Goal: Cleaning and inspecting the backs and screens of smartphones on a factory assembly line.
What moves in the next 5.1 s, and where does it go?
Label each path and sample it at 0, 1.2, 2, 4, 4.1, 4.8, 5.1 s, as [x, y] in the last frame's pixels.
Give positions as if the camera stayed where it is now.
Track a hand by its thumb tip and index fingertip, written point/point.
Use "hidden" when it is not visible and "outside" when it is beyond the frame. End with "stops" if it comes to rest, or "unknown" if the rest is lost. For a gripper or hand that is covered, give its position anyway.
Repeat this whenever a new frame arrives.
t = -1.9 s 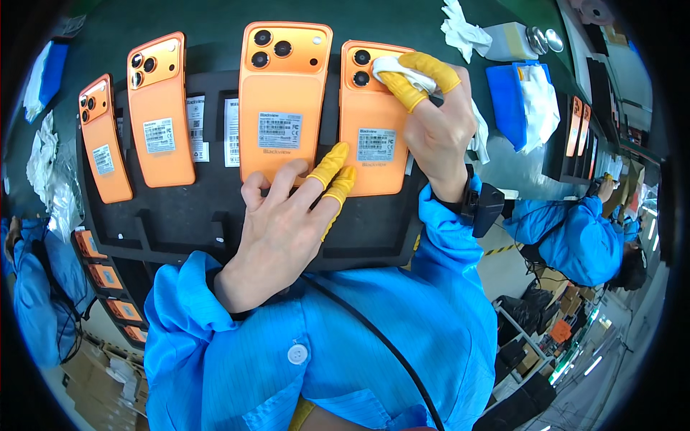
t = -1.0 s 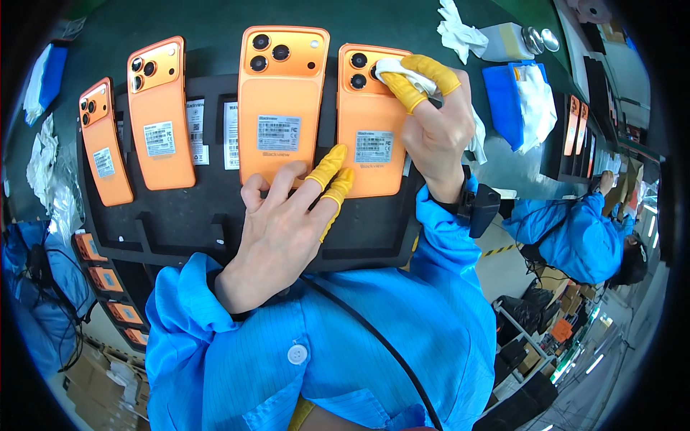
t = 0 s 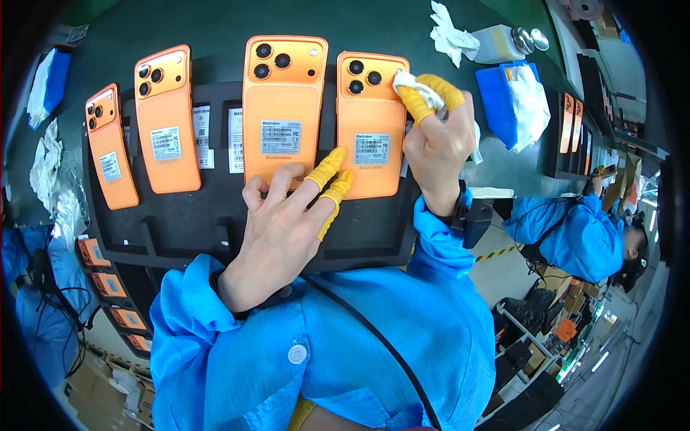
white cleaning cloth: [415, 86] [492, 30] [302, 44] [304, 73] [307, 71] [306, 72] [326, 56]
left hand: [322, 216]/[336, 189] [302, 263]/[312, 255] [278, 215]/[276, 206] stops
right hand: [417, 115]/[412, 99] [491, 59]/[486, 25] [322, 71]/[304, 55] [322, 93]/[313, 81] [324, 92]/[315, 80] [325, 93]/[311, 83] [341, 81]/[323, 67]

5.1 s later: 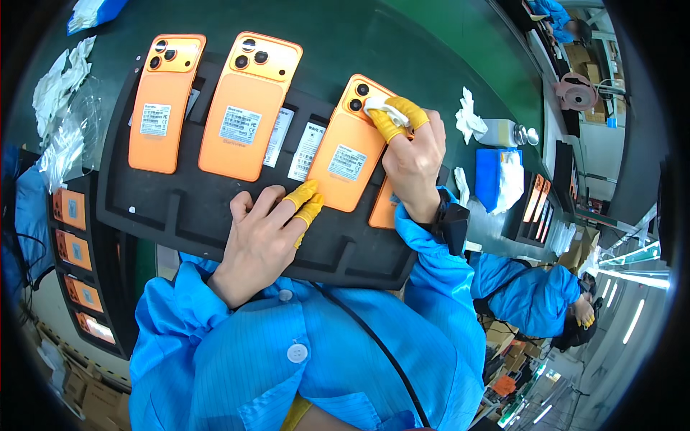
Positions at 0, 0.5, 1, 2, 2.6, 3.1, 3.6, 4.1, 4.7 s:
white cleaning cloth: [385, 109] [383, 114] [386, 117] [407, 135] [521, 135] [318, 74] [295, 54] [295, 78] [293, 75]
left hand: [296, 227]/[301, 218] [292, 228]/[299, 219] [293, 227]/[298, 220] [298, 255]/[308, 230] [306, 274]/[312, 265] [255, 219]/[255, 200] [266, 221]/[259, 209] stops
right hand: [387, 132]/[381, 117] [386, 136]/[379, 121] [393, 141]/[385, 124] [417, 159]/[409, 135] [514, 151]/[517, 135] [343, 98]/[325, 81] [309, 83]/[295, 67] [312, 102]/[298, 86] [311, 105]/[295, 90]

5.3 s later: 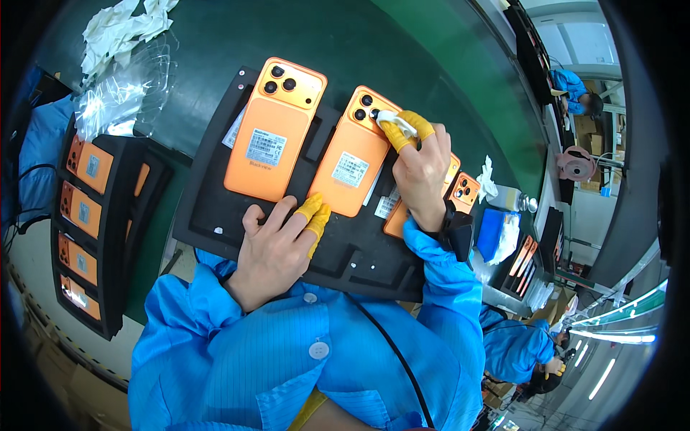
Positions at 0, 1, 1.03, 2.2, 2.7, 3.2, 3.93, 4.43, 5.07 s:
white cleaning cloth: [394, 120] [381, 116] [381, 116] [385, 138] [303, 69] [301, 79] [307, 89] [319, 90] [291, 85]
left hand: [306, 239]/[307, 229] [308, 236]/[308, 226] [308, 235]/[308, 226] [308, 235]/[307, 222] [304, 225]/[299, 206] [307, 226]/[300, 214] [308, 223]/[297, 219] [305, 228]/[296, 216] [305, 223]/[295, 212]
right hand: [401, 145]/[390, 127] [387, 142]/[379, 127] [388, 144]/[379, 129] [384, 166]/[379, 147] [318, 97]/[302, 83] [315, 104]/[301, 92] [321, 117]/[310, 104] [333, 116]/[317, 101] [304, 115]/[298, 104]

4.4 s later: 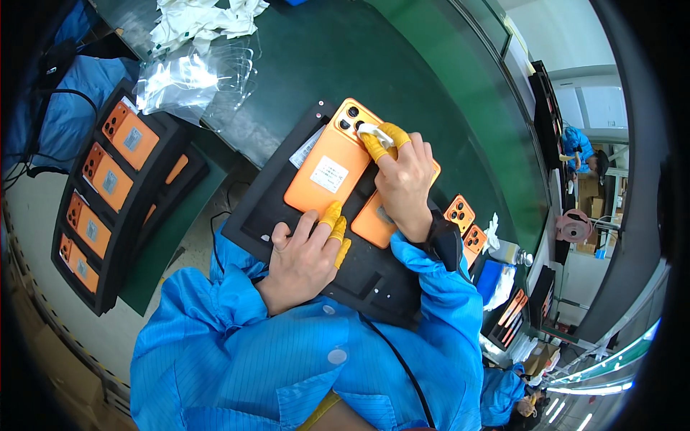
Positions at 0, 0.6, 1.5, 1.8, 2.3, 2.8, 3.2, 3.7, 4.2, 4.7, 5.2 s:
white cleaning cloth: [374, 133] [353, 123] [387, 130] [367, 157] [516, 287] hidden hidden hidden hidden hidden hidden
black foam tray of orange phones: [370, 237] [370, 237] [370, 237] [370, 237] [370, 237] [369, 236] [345, 227] [336, 228] [340, 239] [362, 250] [378, 253]
left hand: [336, 251]/[330, 238] [337, 247]/[332, 235] [337, 245]/[331, 230] [334, 244]/[330, 226] [308, 232]/[306, 209] [268, 180]/[271, 154] [224, 147]/[217, 130] [218, 160]/[206, 126] [230, 196]/[209, 131] [265, 212]/[234, 151] [282, 216]/[248, 155]
right hand: [381, 158]/[371, 142] [358, 152]/[355, 141] [391, 157]/[384, 143] [374, 184]/[368, 165] [513, 286]/[524, 285] [456, 294]/[466, 288] [436, 291]/[447, 286] [432, 294]/[448, 287] [436, 299]/[453, 291] [438, 306]/[451, 296] [447, 307]/[457, 298]

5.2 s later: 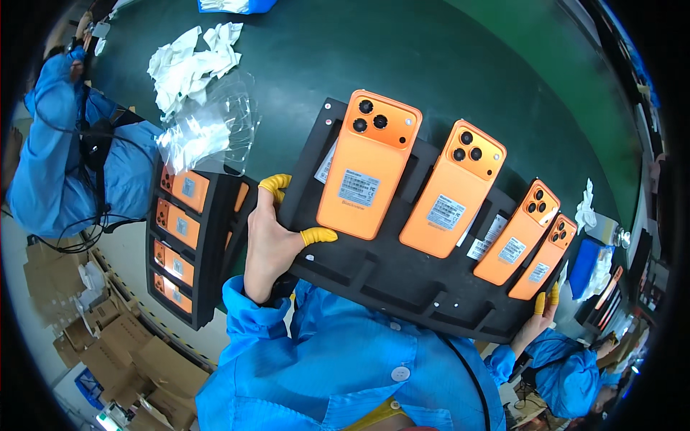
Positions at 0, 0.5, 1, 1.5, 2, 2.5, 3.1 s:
black foam tray of orange phones: [458, 248] [459, 246] [449, 234] [427, 191] [421, 185] [461, 129] [493, 4]
left hand: [338, 234]/[291, 181] [340, 233]/[293, 182] [328, 233]/[290, 169] [289, 123]/[272, 85] [294, 147]/[274, 122] [341, 149]/[321, 118] [363, 158]/[355, 144]
right hand: [540, 296]/[552, 284] [542, 295]/[554, 283] [544, 290]/[554, 278] [531, 288]/[552, 284] [433, 308]/[452, 295] [466, 241]/[489, 225] [496, 51]/[503, 34]

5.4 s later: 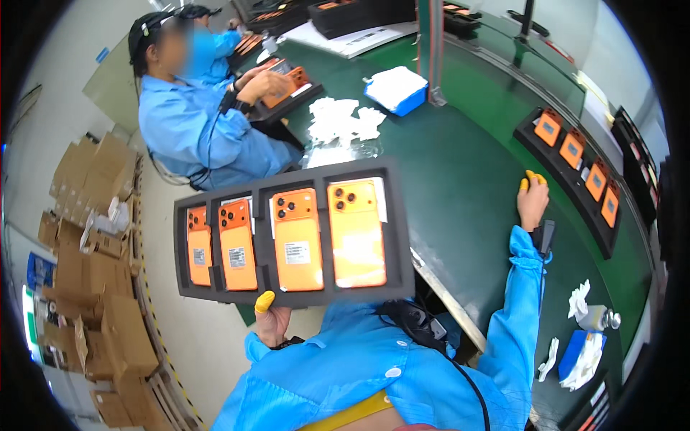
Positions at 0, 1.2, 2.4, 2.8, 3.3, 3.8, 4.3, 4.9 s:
black foam tray of orange phones: [275, 237] [477, 272] [466, 267] stops
white cleaning cloth: [549, 359] [549, 359] [499, 313] [484, 342] [490, 334] [581, 352] [606, 325] [608, 324]
orange smartphone: [357, 233] [515, 323] [518, 316] [518, 316] [518, 316] [511, 324] [513, 325] [534, 310]
left hand: [267, 294]/[269, 272] [452, 323]/[460, 317] [480, 307]/[488, 300] [474, 333]/[481, 332] [483, 322]/[493, 310] [480, 348]/[494, 312] [488, 337]/[498, 310] [499, 325]/[507, 314]
right hand: [525, 181]/[529, 172] [522, 355]/[537, 346] [507, 329]/[513, 317] [503, 332]/[491, 318] [488, 343]/[491, 335] [584, 346]/[585, 340] [592, 335]/[597, 330] [590, 334]/[603, 323]

